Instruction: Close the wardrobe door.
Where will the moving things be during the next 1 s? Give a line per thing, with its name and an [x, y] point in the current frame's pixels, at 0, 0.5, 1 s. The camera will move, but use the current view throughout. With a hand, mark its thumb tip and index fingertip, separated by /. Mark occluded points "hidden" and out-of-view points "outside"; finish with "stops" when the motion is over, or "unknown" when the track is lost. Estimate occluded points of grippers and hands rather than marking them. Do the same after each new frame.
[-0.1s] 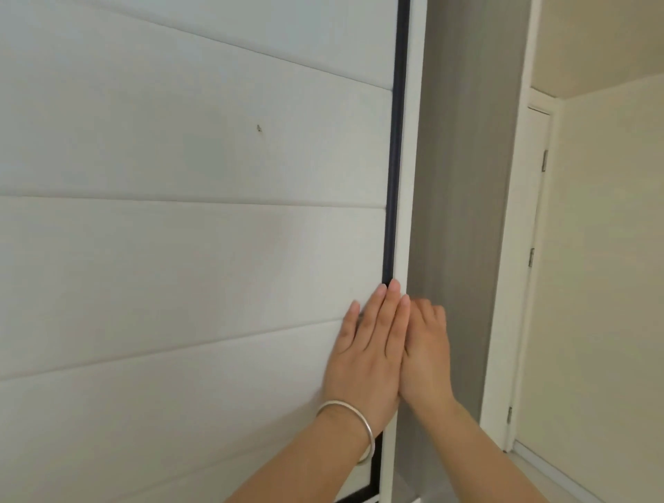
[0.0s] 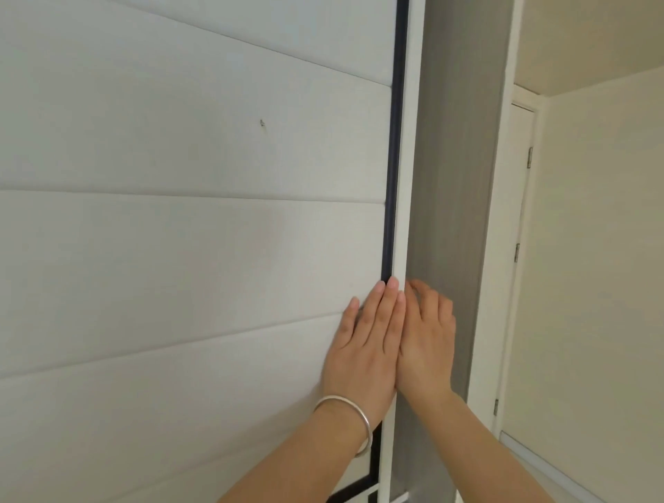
white panelled sliding wardrobe door: [201, 244] [274, 242] [312, 248]
left hand: [390, 343]/[387, 286] [436, 337]/[435, 279] [459, 330]/[473, 283]
right hand: [393, 305]/[401, 286] [436, 305]/[460, 266] [456, 309]/[495, 275]

